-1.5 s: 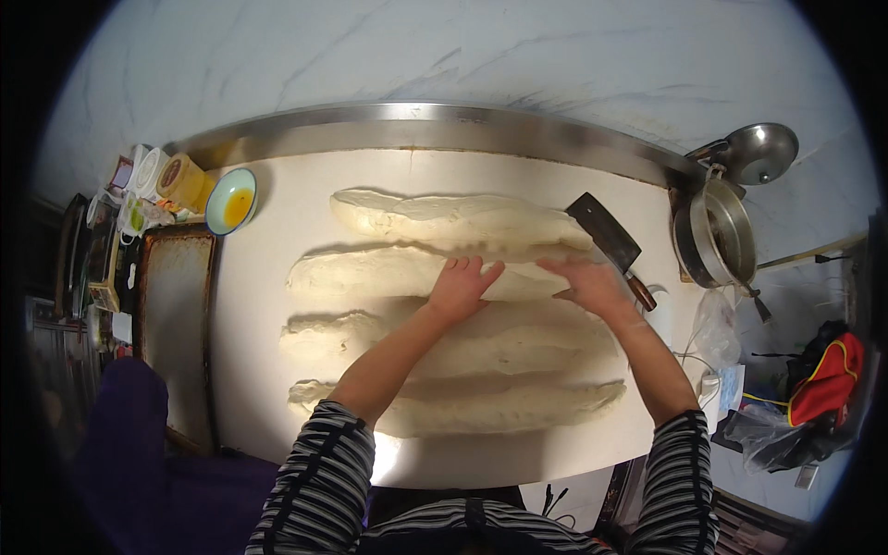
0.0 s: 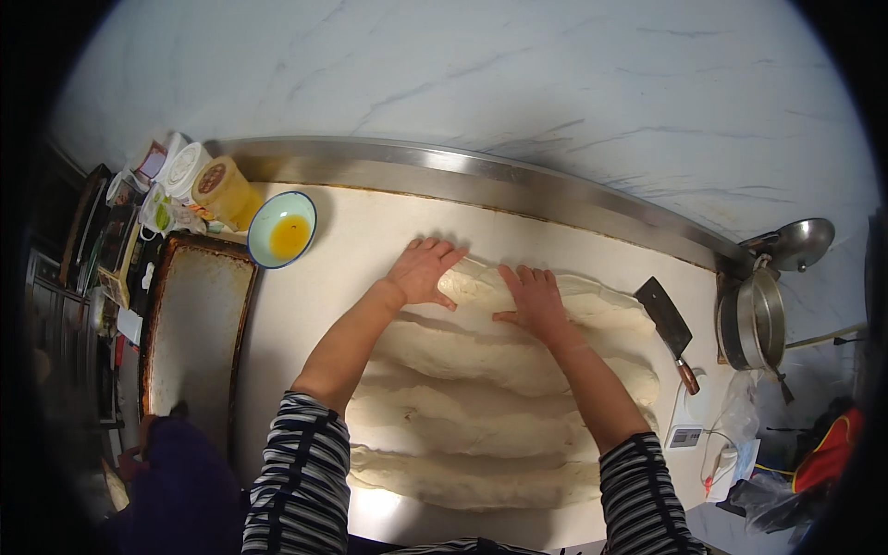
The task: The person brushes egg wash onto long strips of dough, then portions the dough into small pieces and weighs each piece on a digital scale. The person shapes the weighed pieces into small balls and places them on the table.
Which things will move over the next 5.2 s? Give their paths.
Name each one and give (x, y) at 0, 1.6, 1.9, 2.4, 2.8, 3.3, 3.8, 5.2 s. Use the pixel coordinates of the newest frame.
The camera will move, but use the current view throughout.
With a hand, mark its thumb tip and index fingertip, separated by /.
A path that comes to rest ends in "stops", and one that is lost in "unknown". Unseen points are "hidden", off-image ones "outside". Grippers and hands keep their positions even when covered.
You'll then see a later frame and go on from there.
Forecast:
blue-rimmed enamel bowl: (282, 229) (282, 229) (282, 229) (282, 229) (293, 237) (322, 285) (343, 367) (306, 397)
wide yellow pastry brush: hidden (278, 260) (278, 260) (273, 254) (305, 231) (379, 280) (637, 381) (682, 397)
long dough strip: (534, 294) (518, 302) stops
left hand: (451, 304)/(463, 252) (419, 393)/(396, 360) (339, 453)/(315, 436) (304, 345)/(302, 331) (302, 259)/(293, 247) (329, 310)/(316, 292) (340, 388)/(325, 364) (303, 427)/(287, 397)
right hand: (502, 313)/(505, 271) (524, 358)/(519, 316) (395, 348)/(368, 301) (293, 271)/(283, 250) (319, 209)/(327, 209) (396, 255)/(397, 258) (639, 364)/(636, 363) (690, 386)/(687, 388)

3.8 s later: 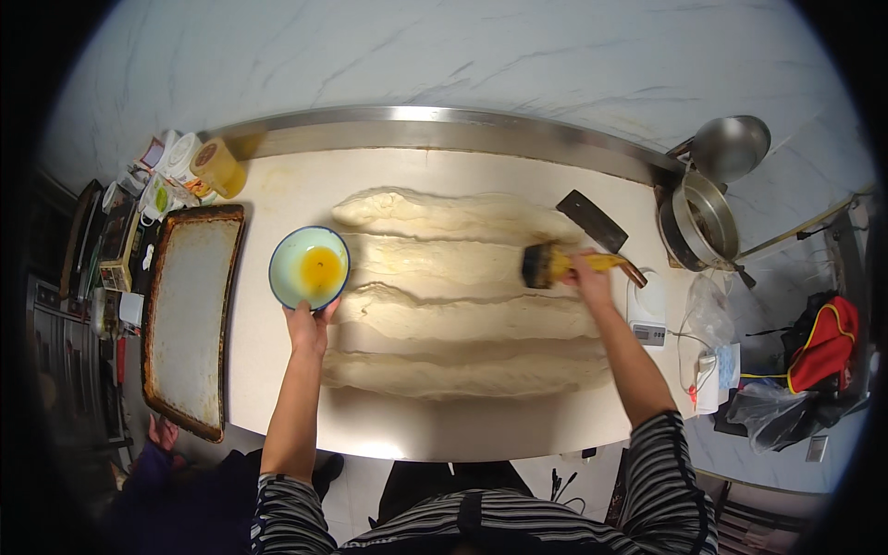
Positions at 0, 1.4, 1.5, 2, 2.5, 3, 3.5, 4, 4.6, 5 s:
blue-rimmed enamel bowl: (309, 268) (282, 303) (287, 305) (284, 313) (273, 328) (263, 353) (260, 355) (281, 357) (274, 365) (272, 361)
wide yellow pastry brush: (569, 265) (625, 286) (622, 292) (333, 292) (472, 319) (569, 325) (356, 314) (295, 355) (531, 349) (645, 372)
left hand: (310, 297)/(299, 282) (282, 341)/(269, 321) (286, 342)/(273, 323) (298, 348)/(281, 328) (279, 358)/(263, 341) (274, 383)/(259, 366) (277, 385)/(261, 369) (302, 384)/(283, 364) (281, 394)/(263, 374) (278, 391)/(264, 370)
right hand: (570, 254)/(569, 255) (633, 275)/(631, 279) (625, 281)/(625, 285) (355, 277)/(359, 280) (491, 306)/(491, 309) (567, 319)/(568, 322) (372, 301)/(377, 303) (314, 333)/(321, 335) (543, 326)/(541, 328) (646, 361)/(648, 363)

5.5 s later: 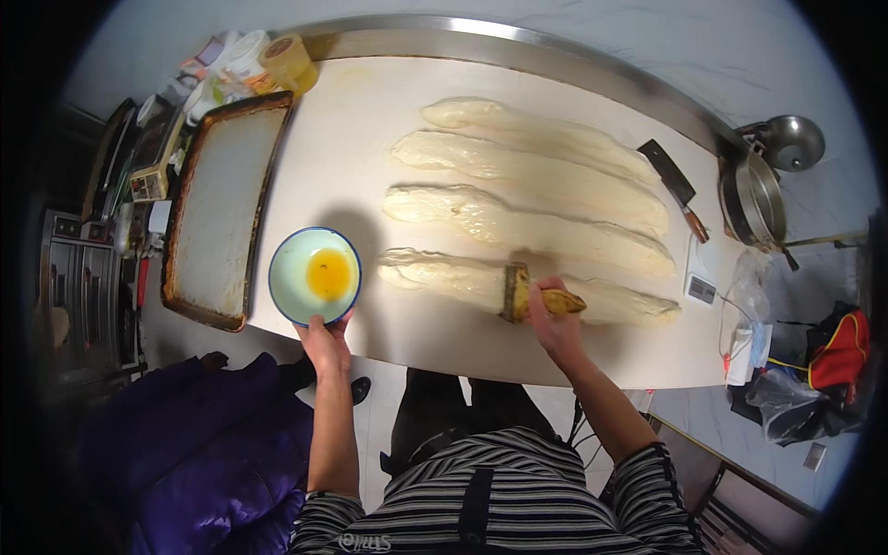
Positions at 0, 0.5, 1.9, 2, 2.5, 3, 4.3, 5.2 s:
blue-rimmed enamel bowl: (315, 276) (331, 262) (323, 228) (330, 222) (343, 195) (354, 139) (364, 98) (364, 98)
wide yellow pastry brush: (534, 296) (490, 300) (414, 198) (393, 203) (433, 172) (597, 151) (432, 90) (645, 167)
left hand: (322, 314)/(301, 295) (324, 297)/(309, 275) (337, 273)/(317, 258) (345, 269)/(324, 253) (345, 243)/(327, 229) (346, 185)/(334, 169) (372, 227)/(370, 207) (371, 227)/(369, 205)
right hand: (533, 291)/(534, 294) (486, 311)/(491, 306) (419, 193)/(422, 195) (400, 197)/(403, 198) (440, 162)/(441, 164) (606, 151)/(603, 154) (433, 85)/(437, 93) (639, 167)/(642, 169)

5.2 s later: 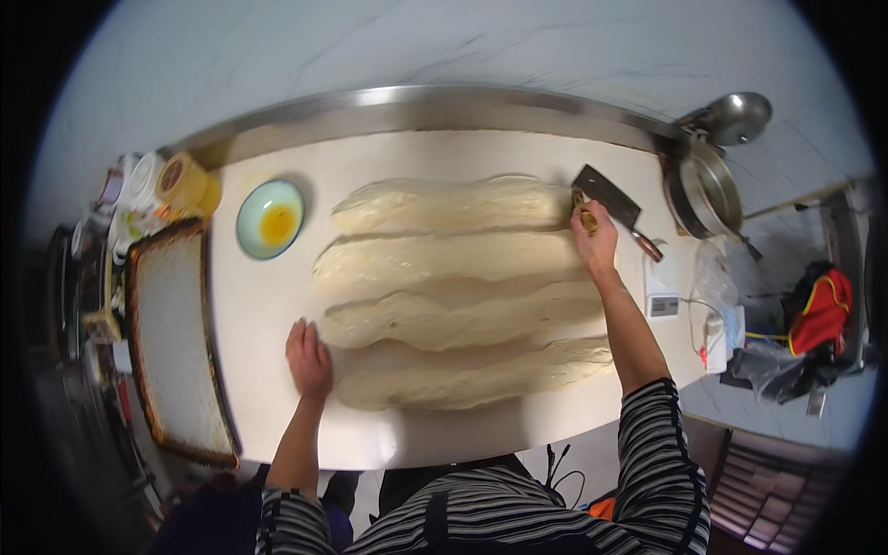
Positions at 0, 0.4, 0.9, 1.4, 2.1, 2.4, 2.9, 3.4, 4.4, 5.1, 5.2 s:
wide yellow pastry brush: (584, 212) (353, 223) (594, 204) (492, 167) (322, 204) (294, 205) (288, 219) stops
cleaver with wooden handle: (613, 203) (613, 203) (613, 203) (613, 203) (613, 203) (613, 203) (613, 203) (614, 203) (628, 182) stops
long dough strip: (451, 205) (451, 205) (451, 205) (451, 205) (451, 205) (451, 205) (451, 205) (451, 205) (496, 201) (479, 201) (479, 201)
left hand: (320, 345)/(311, 324) (322, 347)/(312, 325) (320, 348)/(311, 325) (322, 346)/(312, 324) (326, 346)/(315, 323) (324, 346)/(313, 324) (320, 347)/(310, 324) (307, 358)/(300, 343) (368, 417)/(342, 417) (363, 407)/(341, 406) (360, 406)/(339, 404)
right hand: (577, 212)/(580, 211) (356, 231)/(360, 223) (596, 194)/(597, 198) (490, 175)/(487, 163) (327, 211)/(324, 203) (301, 189)/(306, 187) (392, 231)/(397, 211) (629, 240)/(632, 226) (569, 226)/(571, 190) (656, 329)/(650, 333) (664, 329)/(657, 335)

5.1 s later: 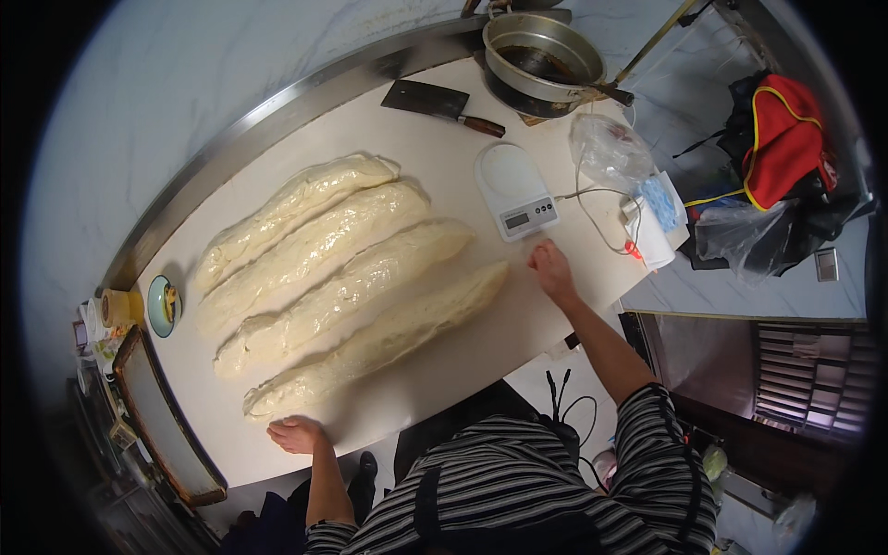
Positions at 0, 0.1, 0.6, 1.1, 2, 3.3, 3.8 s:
white digital scale: (515, 190) (515, 190) (507, 191) (513, 209) stops
long dough strip: (382, 343) (382, 343) (382, 343) (382, 343) (373, 342) (305, 269) (380, 221)
left hand: (284, 419)/(272, 424) (284, 419)/(271, 422) (337, 436)/(328, 433) (359, 431)/(351, 426) (256, 399)/(272, 392) (224, 293)/(216, 298) (294, 209)/(276, 208)
right hand: (534, 246)/(531, 253) (549, 242)/(545, 252) (504, 150)/(499, 151) (546, 234)/(540, 223) (515, 265)/(512, 260) (347, 286)/(317, 269) (392, 252)/(387, 220)

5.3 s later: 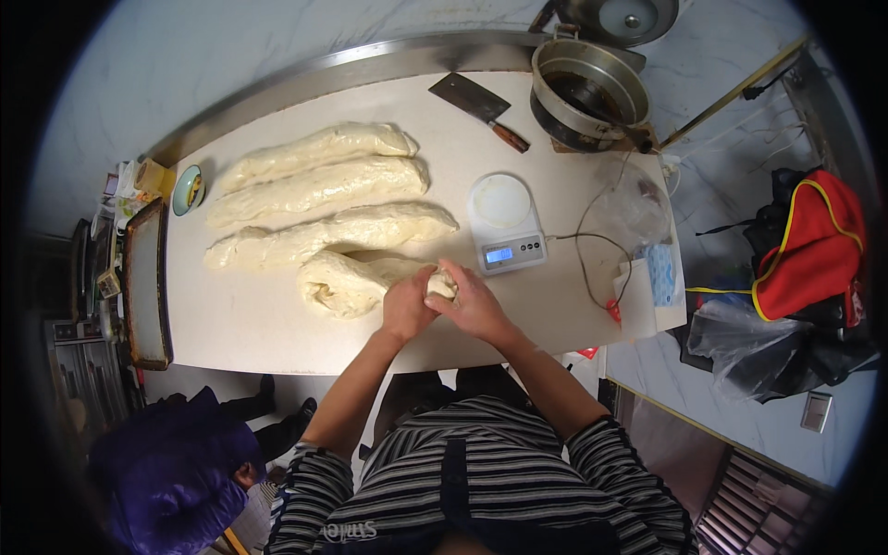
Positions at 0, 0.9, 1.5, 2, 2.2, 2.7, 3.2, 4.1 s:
small dough piece: hidden hidden (478, 295) (497, 199) (497, 199) (497, 199) (497, 199) hidden
small dough piece: hidden hidden hidden hidden hidden hidden (440, 300) (484, 218)
left hand: (441, 307)/(432, 251) (462, 295)/(454, 288) (456, 277)/(444, 275) (447, 284)/(438, 235) (436, 286)/(426, 245) (433, 289)/(430, 280) (434, 297)/(432, 286) (441, 305)/(442, 295)
right hand: (433, 300)/(442, 265) (457, 264)/(462, 275) (461, 275)/(467, 277) (443, 250)/(445, 254) (429, 264)/(429, 256) (423, 264)/(433, 271) (435, 282)/(440, 270) (481, 199)/(482, 193)

